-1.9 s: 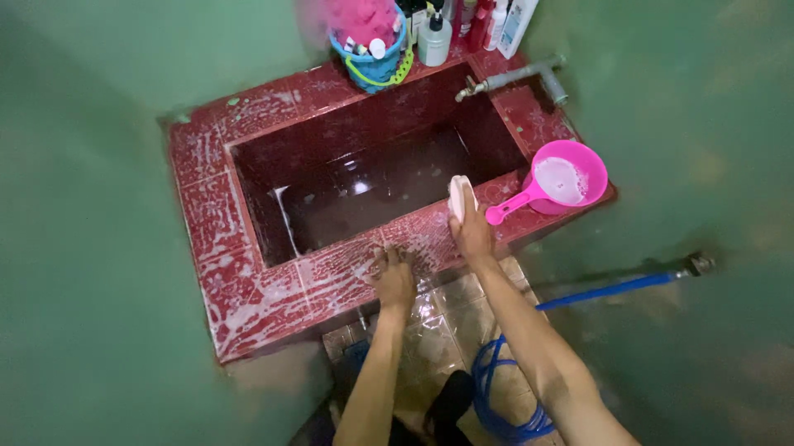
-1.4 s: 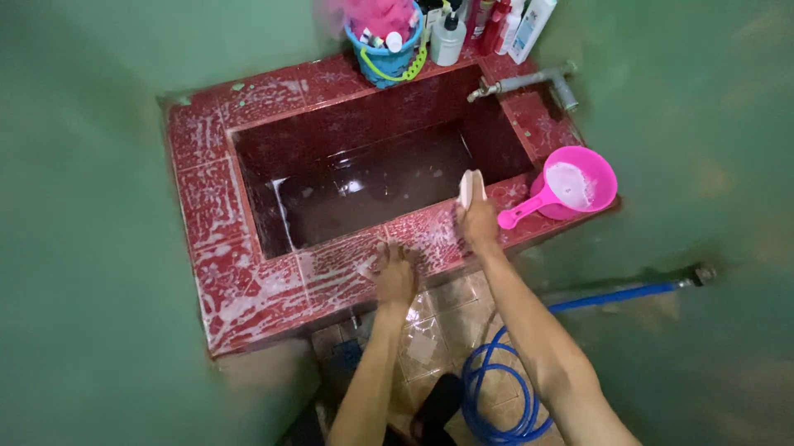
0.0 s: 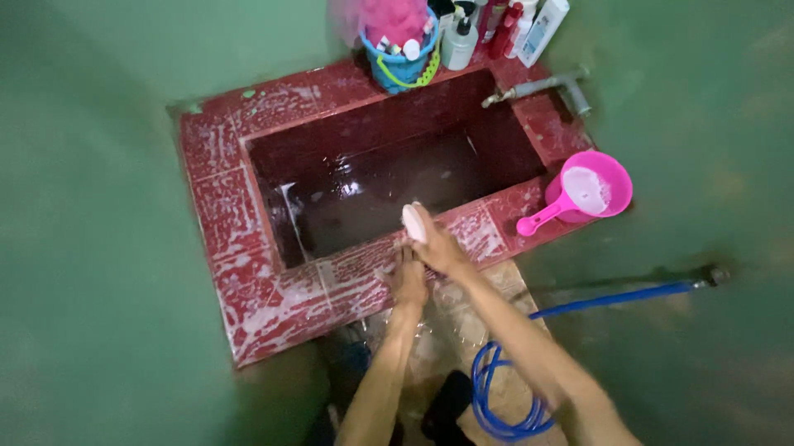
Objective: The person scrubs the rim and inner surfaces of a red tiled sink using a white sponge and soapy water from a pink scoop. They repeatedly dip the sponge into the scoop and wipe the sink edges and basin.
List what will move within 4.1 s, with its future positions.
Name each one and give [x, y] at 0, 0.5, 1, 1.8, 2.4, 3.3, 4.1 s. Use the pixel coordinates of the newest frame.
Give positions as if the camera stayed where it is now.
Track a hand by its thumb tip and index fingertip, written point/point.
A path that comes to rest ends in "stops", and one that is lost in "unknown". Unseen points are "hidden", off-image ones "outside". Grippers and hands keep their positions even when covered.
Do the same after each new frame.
white scrub brush: [414, 223] [399, 233] [441, 226] [484, 215] [476, 204] [497, 195] [414, 225]
left hand: [433, 283]/[417, 247] [415, 286]/[405, 260] [408, 282]/[400, 251] [412, 268]/[415, 248] [417, 266]/[419, 249] [413, 263]/[421, 243] [413, 287]/[406, 254]
right hand: [409, 244]/[416, 206] [397, 255]/[399, 219] [435, 248]/[445, 212] [473, 233]/[493, 205] [462, 219]/[481, 185] [484, 206]/[505, 178] [410, 254]/[417, 215]

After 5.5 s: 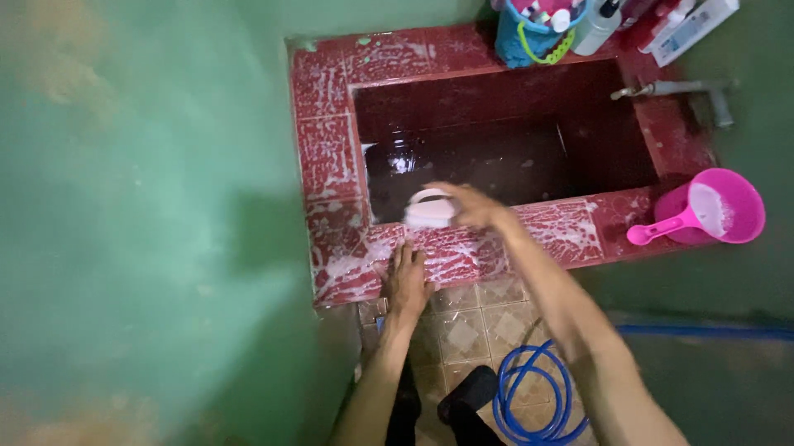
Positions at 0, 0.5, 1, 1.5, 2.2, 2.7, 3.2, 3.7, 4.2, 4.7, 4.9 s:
white scrub brush: [429, 211] [397, 210] [425, 204] [474, 196] [494, 196] [465, 203] [390, 215] [422, 211] [473, 200] [470, 203] [509, 195]
right hand: [453, 227]/[426, 190] [419, 227]/[401, 189] [448, 215]/[429, 186] [497, 211]/[478, 177] [509, 213]/[498, 173] [486, 220]/[469, 183] [415, 228]/[395, 195] [445, 220]/[424, 190] [494, 216]/[479, 178] [487, 219]/[474, 181] [530, 212]/[517, 173]

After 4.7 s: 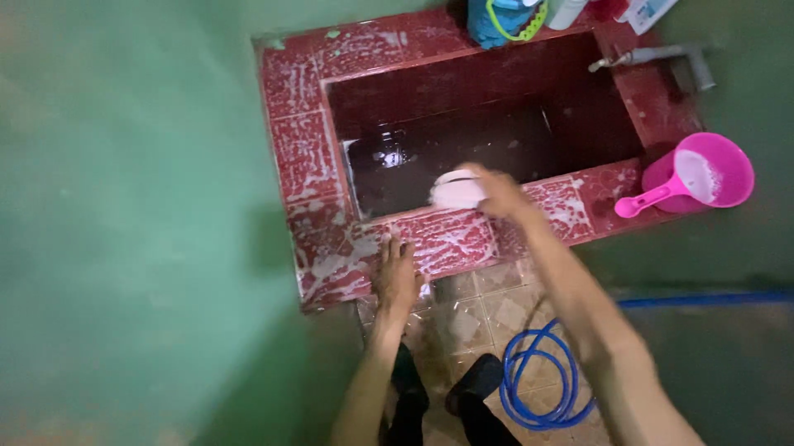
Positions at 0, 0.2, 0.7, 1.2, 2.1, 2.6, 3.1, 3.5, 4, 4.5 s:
white scrub brush: [458, 191] [497, 180] [447, 195] [408, 206] [369, 215] [491, 185] [409, 245] [544, 215] [574, 219] [544, 208]
left hand: [425, 279]/[413, 247] [424, 277]/[413, 247] [424, 280]/[411, 246] [428, 277]/[414, 246] [400, 272]/[371, 240] [405, 277]/[375, 242] [408, 276]/[391, 247] [426, 270]/[413, 244] [490, 265]/[488, 237] [505, 247]/[493, 234]
right hand: [476, 206]/[461, 168] [520, 196]/[504, 157] [477, 210]/[455, 171] [432, 212]/[413, 182] [387, 232]/[364, 194] [483, 206]/[501, 174] [411, 268]/[411, 231] [536, 227]/[557, 212] [556, 230]/[595, 203] [530, 222]/[555, 196]

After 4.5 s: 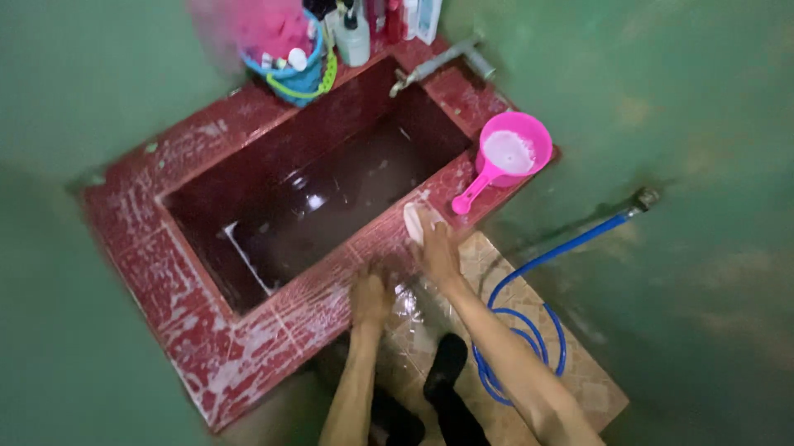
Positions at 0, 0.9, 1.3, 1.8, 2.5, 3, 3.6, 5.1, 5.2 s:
white scrub brush: [416, 223] [414, 224] [414, 224] [414, 224] [414, 224] [380, 241] [279, 324] [264, 330] [282, 302]
pink plastic scoop: [514, 147] [493, 146] [466, 136] [308, 271] [291, 305] [285, 298] [291, 286] [288, 290] [289, 293]
left hand: [397, 273]/[385, 264] [462, 150]/[457, 149] [435, 153]/[431, 153] [284, 311]/[282, 311] [270, 340]/[249, 350] [280, 345]/[248, 345] [261, 341]/[255, 335] [257, 342]/[238, 333] [262, 336]/[229, 332]
right hand: [410, 241]/[419, 210] [518, 155]/[524, 158] [500, 149]/[508, 147] [340, 264]/[342, 259] [362, 267]/[360, 242] [384, 262]/[385, 208] [297, 330]/[264, 313] [279, 341]/[245, 303] [305, 317]/[273, 275]

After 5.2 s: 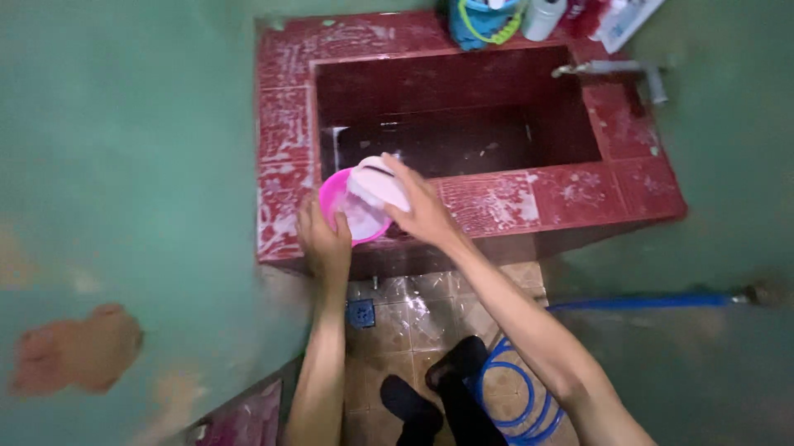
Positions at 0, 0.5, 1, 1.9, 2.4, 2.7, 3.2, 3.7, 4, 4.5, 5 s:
white scrub brush: [378, 186] [539, 196] [542, 198] [641, 174] [597, 176] [622, 184] [654, 187] [628, 207] [565, 210] [611, 204] [649, 203]
pink plastic scoop: [356, 207] [341, 218] stops
left hand: [337, 212]/[316, 193] [492, 228]/[484, 209] [522, 222]/[518, 196] [522, 225]/[527, 188] [526, 221]/[528, 185] [529, 222]/[532, 186] [527, 220]/[536, 190] [535, 213]/[547, 188] [543, 206]/[557, 178] [545, 209]/[553, 185] [555, 208]/[564, 180]
right hand: [387, 210]/[385, 158] [534, 216]/[545, 187] [535, 218]/[545, 189] [620, 186]/[650, 165] [604, 176]/[617, 169] [600, 192]/[633, 178] [631, 192]/[677, 191] [607, 201]/[653, 214] [551, 210]/[600, 215] [589, 200]/[640, 208] [626, 199]/[677, 208]

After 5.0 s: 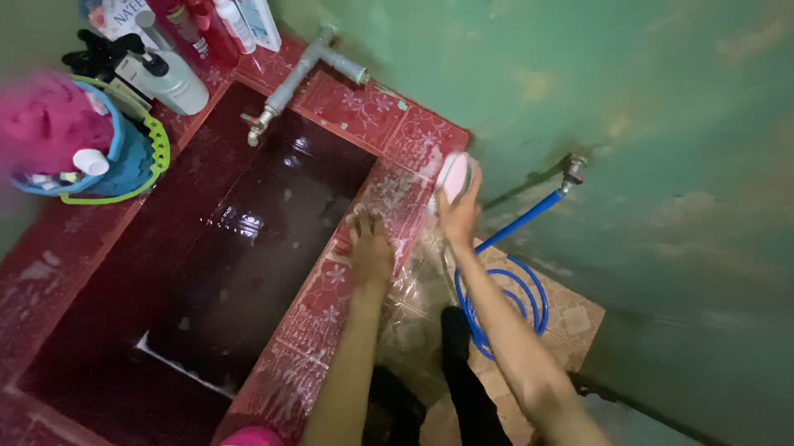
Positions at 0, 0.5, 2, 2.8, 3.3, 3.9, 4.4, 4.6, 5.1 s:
white scrub brush: [453, 180] [446, 162] [315, 283] [377, 182] [352, 218] [350, 213] [315, 249] [358, 180] [344, 201]
left hand: [394, 245]/[377, 214] [388, 246]/[373, 217] [374, 336]/[335, 306] [373, 333]/[333, 311] [369, 327]/[330, 295] [349, 302]/[341, 281] [379, 294]/[337, 276] stops
right hand: [435, 191]/[474, 166] [429, 176]/[461, 144] [322, 303]/[307, 266] [381, 200]/[375, 161] [371, 218]/[346, 199] [367, 207]/[337, 199] [335, 241]/[291, 236] [376, 179]/[335, 165] [357, 193]/[327, 192]

